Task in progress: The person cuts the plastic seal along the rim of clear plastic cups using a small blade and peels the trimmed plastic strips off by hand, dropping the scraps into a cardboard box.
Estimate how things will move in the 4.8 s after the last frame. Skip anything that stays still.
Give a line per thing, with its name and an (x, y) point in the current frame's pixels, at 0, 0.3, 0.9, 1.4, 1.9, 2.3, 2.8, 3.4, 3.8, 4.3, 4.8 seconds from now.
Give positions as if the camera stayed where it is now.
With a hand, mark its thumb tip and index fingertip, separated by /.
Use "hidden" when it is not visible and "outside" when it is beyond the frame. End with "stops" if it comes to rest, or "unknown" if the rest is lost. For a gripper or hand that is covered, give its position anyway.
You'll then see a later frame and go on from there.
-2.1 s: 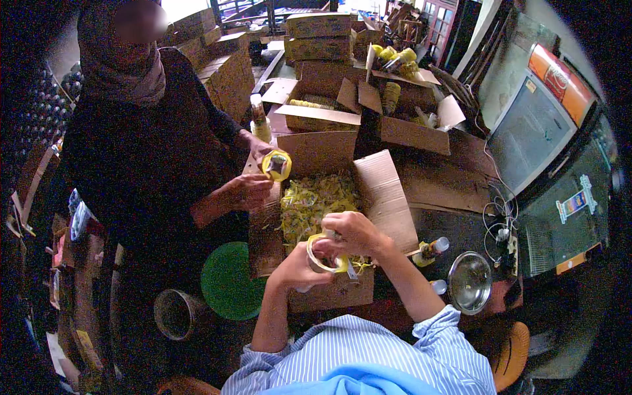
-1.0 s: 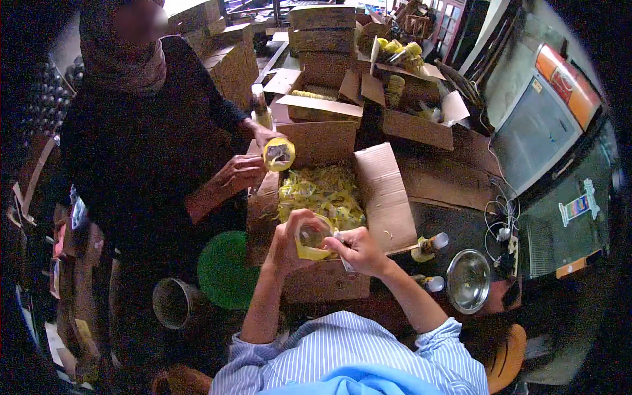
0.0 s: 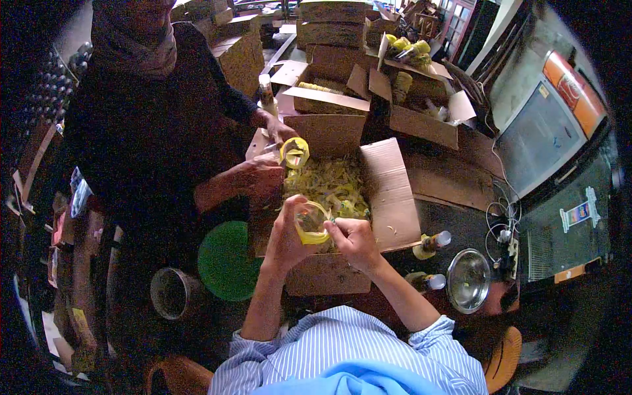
clear plastic cup with yellow rim: (312, 223) (304, 218) (316, 229) (313, 236) (308, 242) (308, 233) (312, 245) (314, 225) (313, 223) (313, 222) (320, 252)
left hand: (325, 235)/(305, 199) (324, 229)/(313, 217) (319, 239)/(307, 232) (317, 245)/(303, 240) (315, 248)/(298, 247) (319, 247)/(304, 233) (326, 245)/(320, 221) (325, 239)/(314, 214) (330, 241)/(308, 210) (330, 239)/(308, 212) (328, 273)/(325, 237)
right hand: (326, 224)/(337, 235) (323, 228)/(327, 237) (327, 242)/(338, 252) (330, 253)/(348, 259) (336, 261)/(346, 261) (332, 247)/(338, 243) (308, 257)/(313, 248) (311, 251)/(318, 249) (321, 255)/(328, 252) (338, 245)/(344, 241) (326, 271)/(335, 267)

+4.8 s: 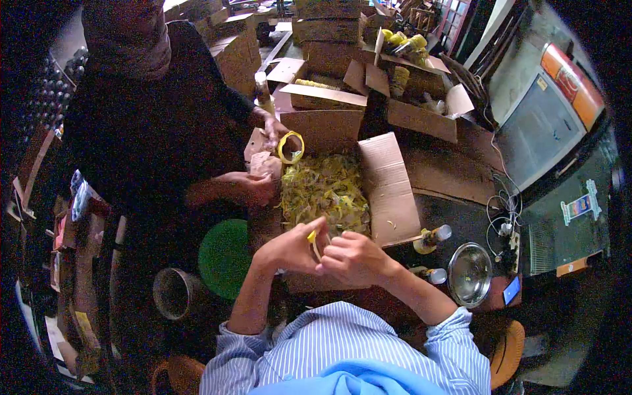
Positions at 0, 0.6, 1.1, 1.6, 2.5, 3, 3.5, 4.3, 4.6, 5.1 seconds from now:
clear plastic cup with yellow rim: (318, 247) (268, 228) (287, 243) (292, 253) (289, 237) (293, 238) (296, 235) (302, 220) (307, 222) (309, 225)
small metal blade: (344, 248) (344, 248) (344, 248) (343, 246) (333, 227) (307, 252) (304, 241) (310, 221) stops
left hand: (326, 269)/(322, 232) (288, 242)/(266, 215) (304, 254)/(283, 231) (307, 266)/(290, 234) (301, 253)/(277, 217) (305, 252)/(281, 216) (306, 244)/(281, 211) (309, 229)/(296, 188) (311, 231)/(301, 190) (313, 237)/(303, 191)
right hand: (324, 267)/(333, 262) (382, 213)/(385, 205) (356, 232)/(362, 223) (345, 245)/(353, 245) (348, 241)/(354, 239) (333, 266)/(328, 260) (335, 260)/(324, 250) (334, 252)/(328, 241) stops

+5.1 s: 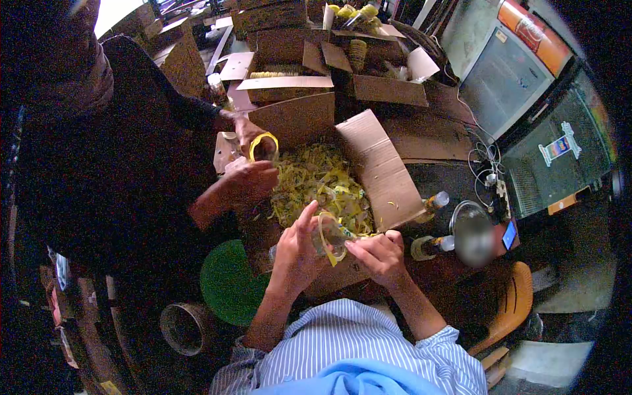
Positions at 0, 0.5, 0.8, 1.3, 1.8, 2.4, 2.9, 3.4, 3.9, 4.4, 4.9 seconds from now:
clear plastic cup with yellow rim: (326, 237) (324, 240) (320, 240) (320, 241) (324, 244) (326, 240) (330, 250) (330, 245) (332, 246) (337, 248) (329, 251)
small metal blade: (346, 243) (347, 241) (342, 250) (343, 252) (345, 250) (352, 251) (353, 256) (351, 250) (351, 247) stops
left hand: (330, 246)/(311, 203) (327, 248)/(308, 204) (323, 245)/(301, 203) (320, 243)/(300, 202) (331, 251)/(314, 212) (334, 254)/(309, 221) (333, 259)/(323, 226) (332, 257)/(318, 224) (339, 262)/(319, 224) (345, 268)/(324, 224) (333, 273)/(313, 225)
right hand: (359, 254)/(349, 245) (357, 255)/(349, 246) (352, 259)/(349, 252) (352, 261)/(350, 256) (353, 259)/(350, 253) (370, 258)/(361, 252) (371, 263)/(366, 257) (364, 257)/(360, 252) (361, 255)/(354, 248) (357, 252)/(355, 248) (363, 252)/(362, 251)

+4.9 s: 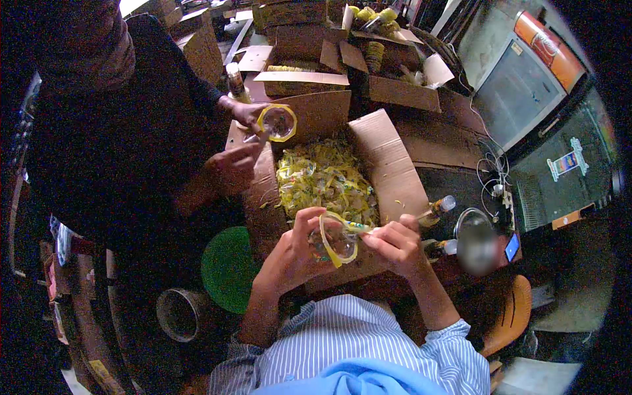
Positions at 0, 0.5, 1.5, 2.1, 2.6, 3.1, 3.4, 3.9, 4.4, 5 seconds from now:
clear plastic cup with yellow rim: (335, 239) (336, 239) (338, 228) (342, 232) (344, 233) (348, 236) (343, 233) (346, 236) (346, 239) (347, 242)
small metal blade: (360, 234) (358, 239) (369, 234) (370, 238) (376, 231) (366, 225) (371, 228) (372, 223) (367, 230) (363, 233)
left hand: (336, 262)/(321, 210) (338, 266)/(327, 212) (344, 255)/(332, 202) (347, 261)/(337, 206) (349, 262)/(338, 204) (350, 263)/(342, 208) (346, 259)/(335, 204) (351, 263)/(338, 208) (348, 266)/(344, 222) (350, 265)/(346, 226)
right hand: (368, 243)/(367, 242) (369, 246)/(366, 242) (378, 242)/(376, 240) (379, 242)/(378, 241) (380, 235)/(383, 233) (372, 232)/(371, 229) (377, 232)/(380, 230) (372, 231)/(373, 223) (376, 240)/(372, 235) (370, 243)/(366, 237)

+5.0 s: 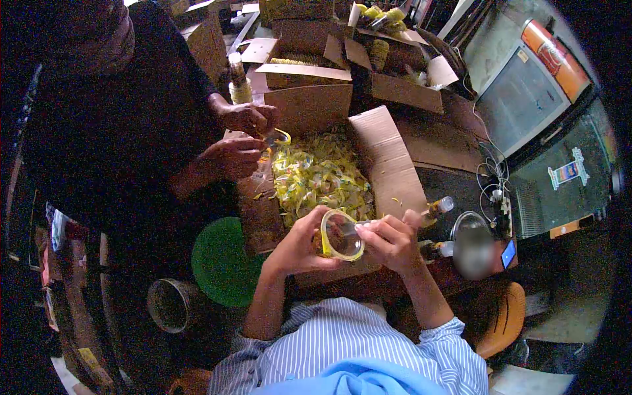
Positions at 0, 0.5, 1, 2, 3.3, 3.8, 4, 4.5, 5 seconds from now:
clear plastic cup with yellow rim: (340, 236) (340, 236) (334, 241) (335, 230) (336, 232) (335, 232) (335, 228) (322, 211) (326, 205)
small metal blade: (357, 227) (366, 226) (360, 230) (359, 226) (356, 230) (354, 230) (354, 226) (346, 213) (350, 211)
left hand: (342, 260)/(340, 219) (340, 263)/(345, 222) (333, 266)/(345, 231) (344, 257)/(341, 215) (345, 256)/(347, 226) (345, 257)/(347, 226) (344, 252)/(345, 221) (327, 238)/(334, 206) (326, 228)/(333, 193)
right hand: (364, 238)/(360, 231) (368, 239)/(361, 233) (362, 246)/(357, 238) (368, 236)/(360, 231) (365, 240)/(361, 233) (361, 242)/(358, 234) (364, 236)/(358, 230) (357, 223)/(351, 217) (360, 223)/(356, 215)

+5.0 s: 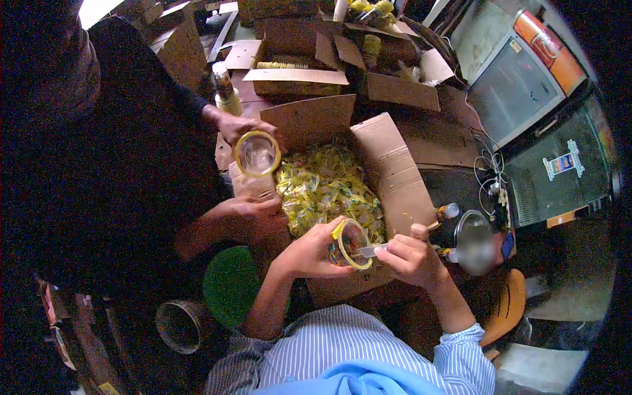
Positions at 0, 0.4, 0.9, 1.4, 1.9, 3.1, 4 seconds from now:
clear plastic cup with yellow rim: (350, 245) (351, 247) (353, 252) (362, 257) (363, 257) (366, 258) (372, 258)
small metal blade: (374, 250) (374, 247) (376, 249) (379, 253) (382, 253) (393, 251) (395, 248)
left hand: (352, 269)/(356, 231) (352, 270)/(354, 230) (357, 277)/(363, 245) (364, 288)/(374, 247) (364, 288)/(375, 251) (364, 289)/(380, 246) (378, 286)/(383, 248)
right hand: (386, 260)/(381, 253) (382, 258)/(378, 252) (382, 260)/(378, 255) (386, 263)/(383, 258) (390, 263)/(388, 258) (401, 260)/(399, 256) (400, 262)/(397, 257)

